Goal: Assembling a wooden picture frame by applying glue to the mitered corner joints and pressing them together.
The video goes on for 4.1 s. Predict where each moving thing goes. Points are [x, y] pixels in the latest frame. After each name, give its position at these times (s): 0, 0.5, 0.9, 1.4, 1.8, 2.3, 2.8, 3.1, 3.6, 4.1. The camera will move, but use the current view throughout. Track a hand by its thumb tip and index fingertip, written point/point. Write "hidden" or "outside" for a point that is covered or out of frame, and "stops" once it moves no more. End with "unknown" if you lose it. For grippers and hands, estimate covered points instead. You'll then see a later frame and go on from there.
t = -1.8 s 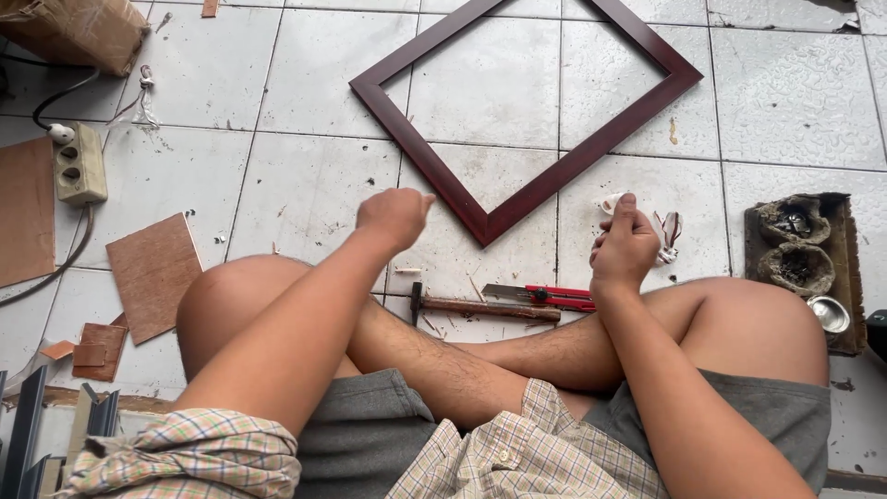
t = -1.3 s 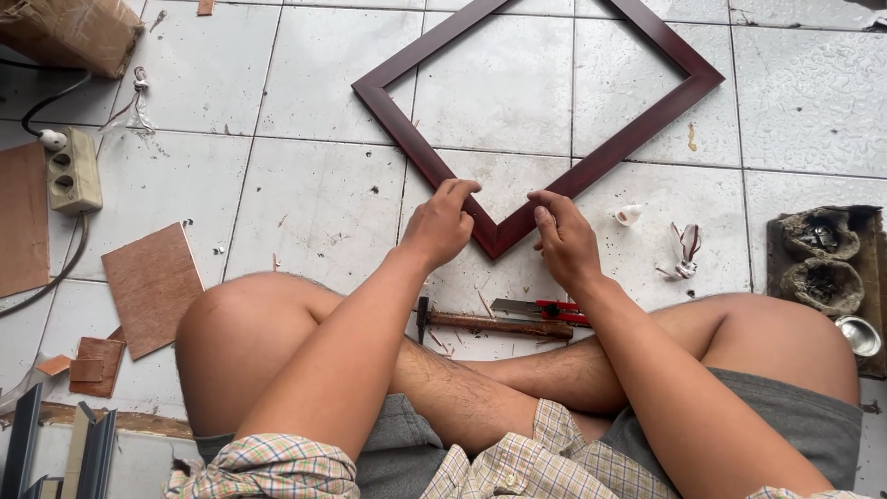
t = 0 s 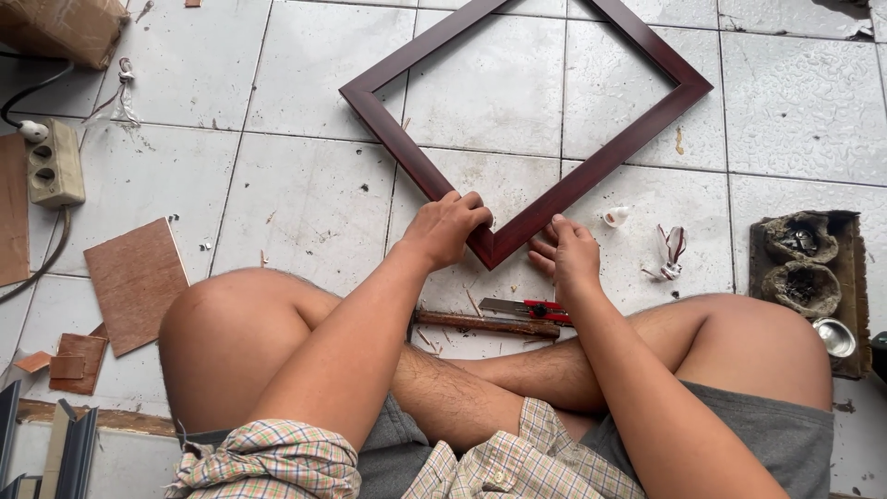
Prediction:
dark red wooden picture frame: [525, 100] [522, 95] [524, 93] [521, 93] [516, 90] [511, 86] [507, 89] [517, 92] [525, 88] [515, 89]
stained white rag: [668, 254] [668, 254] [668, 254] [668, 254] [668, 254] [668, 254] [641, 244] [550, 253] [520, 268] [520, 274]
left hand: [451, 232]/[481, 221] [468, 217]/[494, 193] [460, 197]/[457, 201] [462, 197]/[462, 199] [455, 190]/[454, 193] [463, 182]/[463, 186] [480, 194]/[468, 187] stops
right hand: [558, 217]/[558, 221] [547, 204]/[542, 209] [544, 203]/[540, 203] [563, 201]/[539, 212] [540, 225]/[543, 222] [702, 188]/[715, 197] [653, 240]/[664, 222] [550, 247]/[551, 214] [524, 270]/[523, 231] [523, 271]/[522, 232]

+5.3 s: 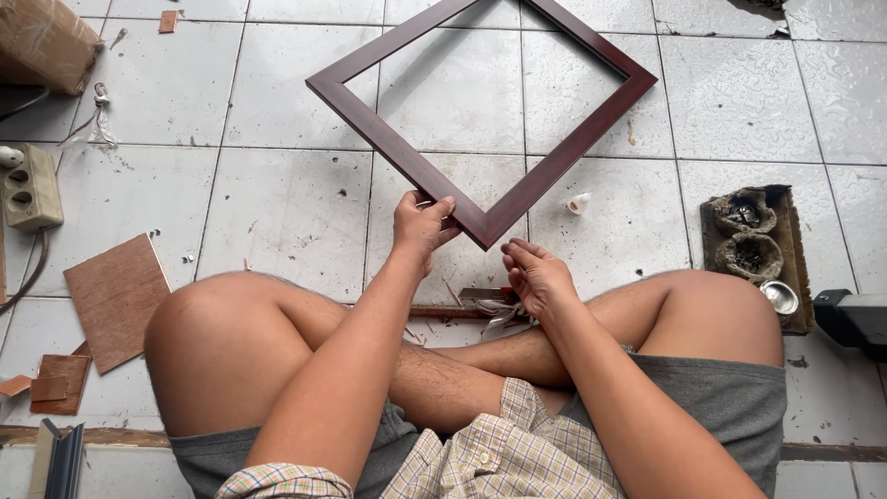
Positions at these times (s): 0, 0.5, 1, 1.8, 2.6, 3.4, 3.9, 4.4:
dark red wooden picture frame: [482, 94] [479, 93] [482, 90] [518, 107] [500, 184] [514, 193] [516, 85] [308, 99]
left hand: [449, 200]/[434, 196] [449, 188]/[437, 181] [463, 193]/[445, 182] [410, 125]/[421, 158] [381, 94]/[414, 135] [402, 78]/[426, 124] [429, 96]/[395, 88] [375, 135]/[409, 174]
right hand: [512, 246]/[518, 241] [565, 188]/[524, 200] [532, 174]/[523, 181] [495, 202]/[504, 200] [486, 241]/[505, 215] [472, 245]/[482, 223] [439, 183]/[449, 176] [381, 241]/[408, 225]

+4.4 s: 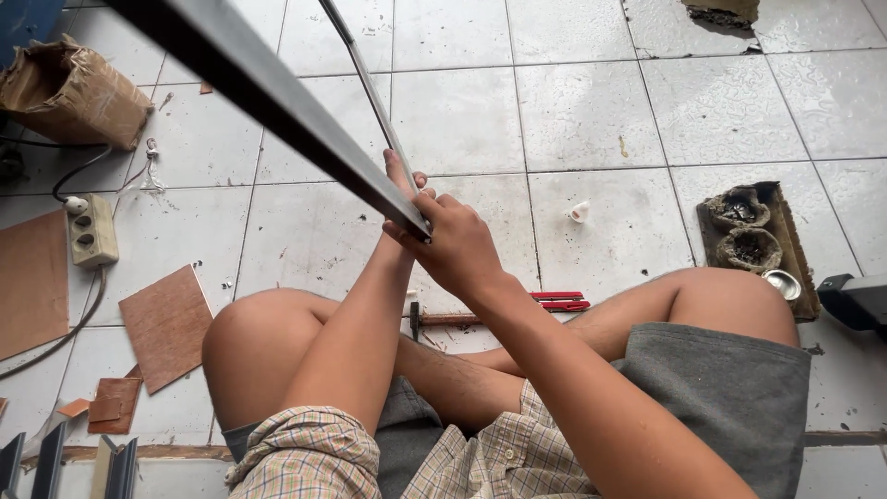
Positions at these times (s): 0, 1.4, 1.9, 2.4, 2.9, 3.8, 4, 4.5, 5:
dark red wooden picture frame: [326, 125] [365, 232] [342, 240] [338, 246] stops
small white glue bottle: [578, 212] [580, 214] [470, 218] [455, 222] [453, 222] [448, 218] stops
left hand: [382, 153]/[413, 185] [345, 143]/[396, 187] [310, 146]/[372, 183] [290, 148]/[359, 181] [285, 154]/[357, 185] stops
right hand: [389, 230]/[412, 218] [571, 219]/[595, 193] [467, 238]/[463, 227] [454, 240]/[452, 228] stops

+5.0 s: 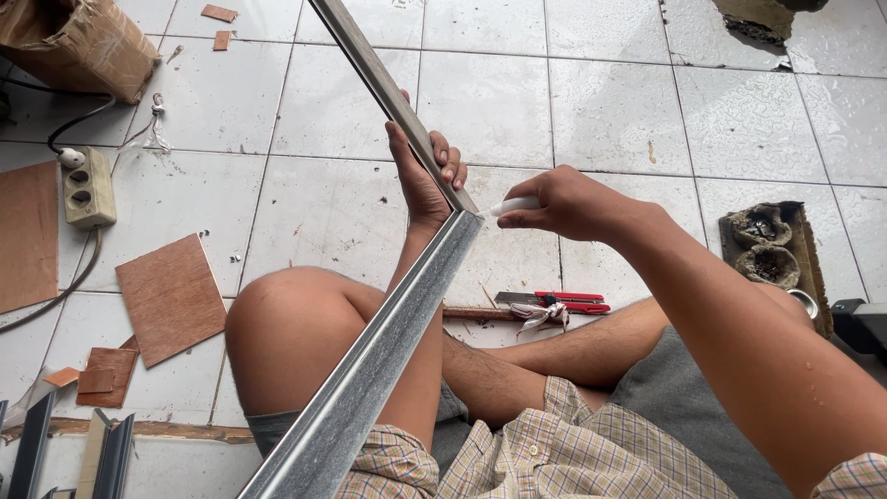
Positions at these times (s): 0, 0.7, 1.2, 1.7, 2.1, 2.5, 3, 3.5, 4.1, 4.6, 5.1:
dark red wooden picture frame: [394, 225] [392, 223] [393, 223] [392, 222] [382, 221] [401, 216] [394, 218] [416, 216] [284, 189] [515, 89] [550, 80]
small white glue bottle: [517, 205] [518, 203] [519, 203] [519, 203] [577, 206] [591, 240] stops
left hand: [359, 111]/[426, 156] [353, 112]/[423, 155] [357, 110]/[426, 154] [355, 113]/[427, 151] [373, 125]/[393, 94] [375, 113]/[439, 153] [388, 123]/[407, 96] [392, 112]/[451, 162] [381, 146]/[429, 179] [413, 167]/[433, 188] [457, 155]/[449, 172]
right hand: [507, 223]/[502, 217] [508, 222]/[501, 214] [508, 220]/[506, 216] [509, 220]/[507, 216] [567, 216]/[568, 201] [610, 253]/[606, 221] [479, 200]/[477, 211] [480, 200]/[464, 216] [553, 204]/[495, 232] [634, 175]/[559, 168] [636, 155]/[579, 163]

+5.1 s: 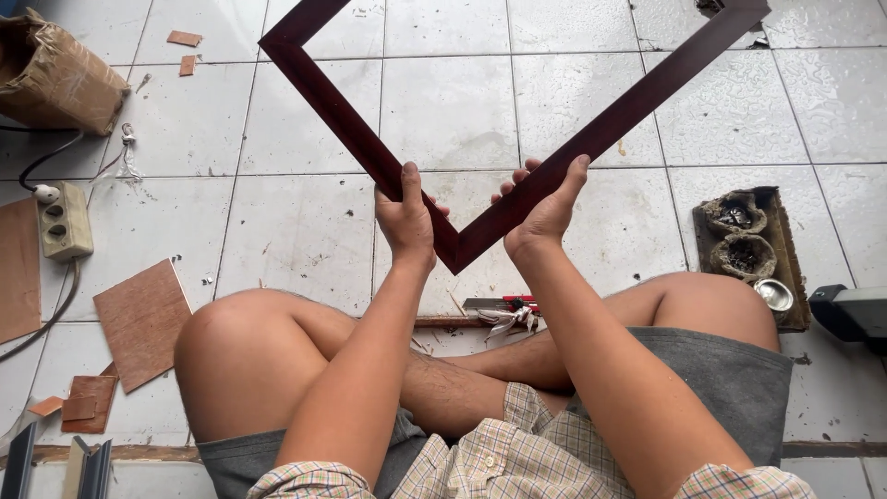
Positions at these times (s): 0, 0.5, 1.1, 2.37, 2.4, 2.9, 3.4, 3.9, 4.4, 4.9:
dark red wooden picture frame: [492, 76] [516, 73] [482, 30] [475, 25] [481, 25] [487, 32] [449, 54] [279, 167] [297, 207] [295, 226]
left hand: [407, 161]/[405, 178] [531, 242]/[518, 204] [361, 134]/[388, 136] [347, 129]/[386, 164] [349, 128]/[387, 164] [321, 121]/[263, 115] [396, 156]/[426, 178] [381, 151]/[417, 183] [366, 155]/[410, 183] [338, 152]/[387, 178]
right hand: [586, 147]/[534, 158] [607, 142]/[572, 156] [530, 184]/[523, 149] [703, 71]/[703, 83] [705, 60]/[688, 81] [641, 90]/[620, 114] [477, 143]/[481, 147] [387, 288]/[394, 259] [434, 316]/[421, 248] [555, 235]/[562, 219]

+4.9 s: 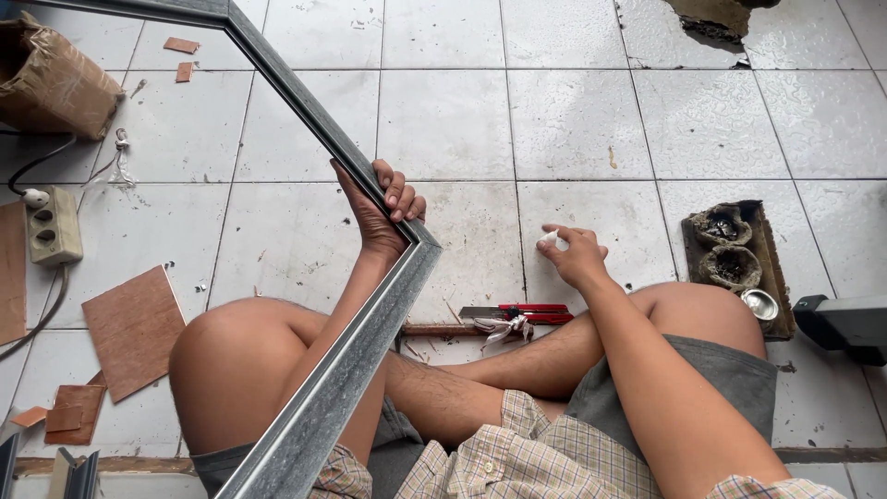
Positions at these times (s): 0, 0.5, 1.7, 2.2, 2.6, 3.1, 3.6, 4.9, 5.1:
dark red wooden picture frame: [284, 236] [336, 248] [335, 253] [334, 251] [333, 251] [333, 250] [333, 250] [389, 102] [460, 99]
small white glue bottle: [552, 240] [470, 238] [471, 221] [471, 218] [471, 218] [476, 217] [474, 218] [551, 230] [564, 232]
left hand: [329, 163]/[377, 188] [334, 157]/[380, 186] [323, 162]/[371, 182] [321, 160]/[370, 180] [319, 162]/[370, 180] [319, 161]/[369, 179] [320, 162]/[371, 181] [353, 188]/[393, 210] [382, 189]/[406, 211]
right hand: [540, 245]/[548, 230] [464, 261]/[459, 249] [456, 245]/[459, 237] [457, 242]/[458, 233] [457, 241]/[457, 231] [462, 240]/[464, 234] [458, 240]/[462, 235] [528, 219]/[518, 187] [514, 183]/[504, 182]

